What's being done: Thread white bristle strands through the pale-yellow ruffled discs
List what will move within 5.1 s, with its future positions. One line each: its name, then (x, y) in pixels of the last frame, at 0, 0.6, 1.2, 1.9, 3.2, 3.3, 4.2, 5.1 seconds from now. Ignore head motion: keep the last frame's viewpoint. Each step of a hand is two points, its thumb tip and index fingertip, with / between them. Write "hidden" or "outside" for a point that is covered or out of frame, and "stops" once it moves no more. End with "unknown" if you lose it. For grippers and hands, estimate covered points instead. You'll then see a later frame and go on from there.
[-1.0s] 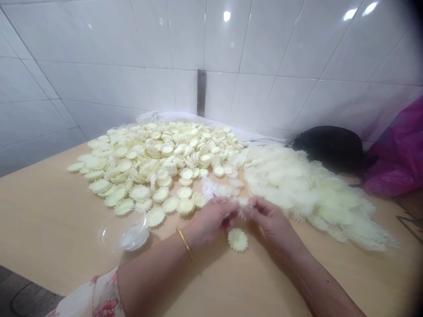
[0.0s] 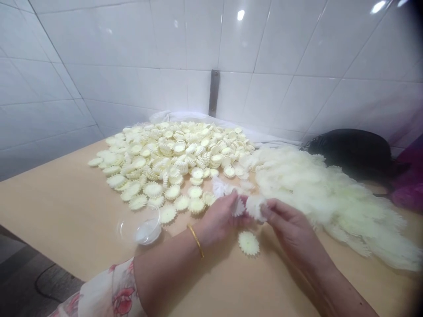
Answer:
pale-yellow ruffled disc: (256, 208) (251, 216) hidden hidden hidden hidden hidden hidden
pale-yellow ruffled disc stack: (249, 243) (249, 243) (252, 230) (255, 215) (252, 206) (252, 208) (245, 207) (247, 212)
left hand: (237, 192)/(249, 199) (253, 197)/(259, 202) (260, 240)/(249, 230) (251, 208)/(245, 213) (255, 211)/(246, 208) (256, 214)/(249, 204) (249, 206)/(244, 199) (266, 215)/(251, 215)
right hand: (261, 205)/(259, 214) (251, 214)/(254, 219) (283, 190)/(276, 186) (263, 206)/(253, 206) (261, 209)/(257, 217) (259, 210)/(256, 217) (276, 206)/(271, 199) (262, 210)/(255, 206)

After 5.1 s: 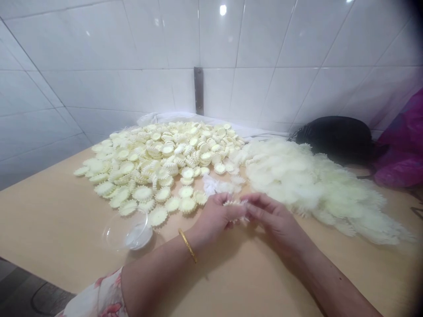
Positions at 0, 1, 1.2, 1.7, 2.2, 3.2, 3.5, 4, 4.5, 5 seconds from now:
pale-yellow ruffled disc stack: (235, 208) (247, 204) (245, 205) (241, 209) (236, 207) (240, 204) (239, 205) (240, 207) (233, 208) (240, 205)
left hand: (253, 209)/(239, 210) (249, 200)/(239, 202) (246, 200)/(239, 203) (249, 210)/(242, 211) (245, 201)/(236, 210) (248, 205)/(238, 209) (247, 206)/(237, 209) (247, 202)/(242, 210) (251, 199)/(242, 206) (242, 199)/(242, 205)
right hand: (248, 204)/(243, 201) (265, 190)/(269, 197) (272, 185)/(275, 193) (274, 194)/(272, 197) (251, 197)/(248, 206) (276, 184)/(281, 191) (275, 196)/(271, 201) (265, 196)/(261, 199) (241, 205)/(235, 202) (250, 202)/(250, 204)

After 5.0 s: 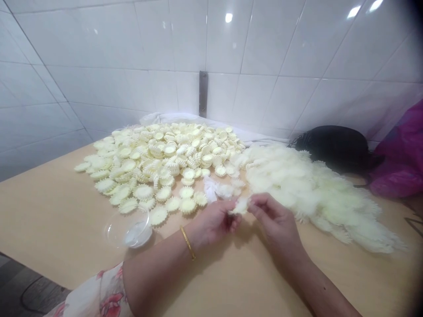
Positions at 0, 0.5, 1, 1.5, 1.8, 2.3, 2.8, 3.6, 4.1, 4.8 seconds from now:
pale-yellow ruffled disc stack: (240, 207) (240, 205) (250, 210) (243, 203) (243, 207) (238, 204) (255, 197) (267, 214) (240, 223) (238, 211)
left hand: (243, 201)/(242, 208) (243, 196)/(235, 207) (251, 209)/(247, 214) (244, 203)/(236, 210) (245, 206)/(235, 211) (247, 203)/(233, 211) (247, 206)/(233, 210) (249, 205)/(247, 212) (238, 224)/(239, 225) (247, 202)/(237, 213)
right hand: (251, 205)/(250, 207) (239, 211)/(243, 208) (252, 199)/(254, 209) (286, 187)/(282, 196) (275, 196)/(270, 186) (245, 209)/(239, 197) (264, 193)/(266, 207) (253, 203)/(251, 209) (282, 190)/(275, 192) (253, 199)/(248, 208)

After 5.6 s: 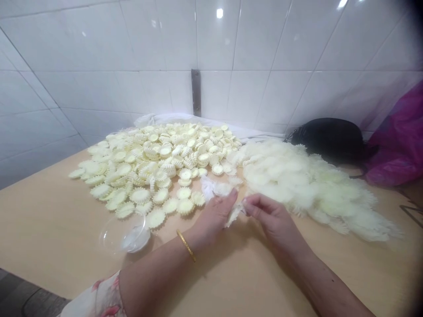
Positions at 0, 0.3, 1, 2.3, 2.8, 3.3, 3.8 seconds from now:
pale-yellow ruffled disc stack: (235, 214) (240, 208) (235, 211) (244, 210) (245, 204) (241, 208) (247, 207)
left hand: (237, 191)/(235, 217) (250, 212)/(245, 204) (246, 208)/(237, 212) (241, 196)/(239, 206) (242, 207)/(242, 210) (241, 206)/(238, 207) (248, 211)/(238, 212)
right hand: (245, 203)/(246, 212) (252, 198)/(254, 206) (283, 186)/(277, 187) (246, 201)/(244, 206) (255, 195)/(253, 210) (245, 202)/(241, 207) (252, 195)/(248, 209)

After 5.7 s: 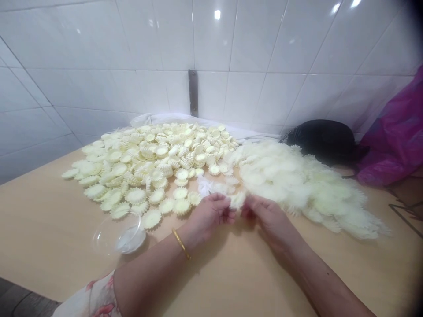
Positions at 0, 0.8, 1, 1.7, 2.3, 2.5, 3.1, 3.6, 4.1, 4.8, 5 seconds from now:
pale-yellow ruffled disc stack: (237, 202) (239, 206) (239, 205) (238, 213) (233, 209) (230, 208) (239, 204) (237, 207) (232, 211) (240, 206) (238, 208)
left hand: (233, 203)/(227, 202) (250, 214)/(245, 206) (239, 205)/(232, 203) (246, 207)/(239, 206) (238, 205)/(229, 207) (239, 202)/(227, 209) (241, 203)/(234, 205) (236, 204)/(228, 208) (234, 208)/(228, 206) (241, 204)/(236, 202) (242, 208)/(235, 211)
right hand: (245, 197)/(245, 214) (245, 198)/(254, 216) (245, 201)/(253, 211) (244, 204)/(244, 211) (264, 186)/(269, 183) (271, 186)/(269, 184) (246, 196)/(247, 210) (239, 203)/(241, 207) (240, 205)/(253, 218) (242, 201)/(238, 203) (238, 204)/(236, 202)

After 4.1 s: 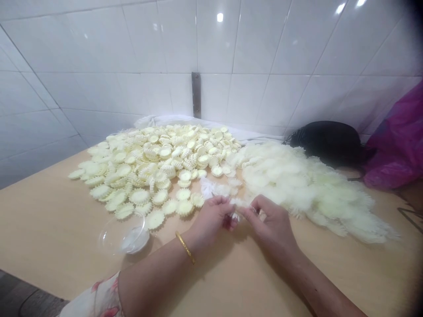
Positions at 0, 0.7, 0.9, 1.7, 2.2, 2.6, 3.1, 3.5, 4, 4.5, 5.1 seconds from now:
pale-yellow ruffled disc stack: (236, 213) (243, 208) (242, 209) (243, 205) (238, 203) (247, 205) (242, 210) (248, 214) (245, 205) (241, 209) (246, 208)
left hand: (238, 210)/(232, 208) (244, 206)/(239, 204) (246, 210)/(238, 213) (239, 200)/(226, 211) (235, 201)/(229, 204) (235, 201)/(227, 203) (236, 214)/(239, 200) (252, 221)/(250, 210) (247, 212)/(239, 212) (246, 208)/(236, 215) (250, 212)/(243, 209)
right hand: (244, 207)/(257, 220) (246, 203)/(242, 204) (242, 206)/(240, 203) (246, 199)/(248, 216) (249, 206)/(248, 214) (257, 199)/(256, 211) (250, 198)/(257, 215) (245, 204)/(259, 218) (252, 197)/(256, 211) (270, 191)/(270, 188) (251, 199)/(254, 212)

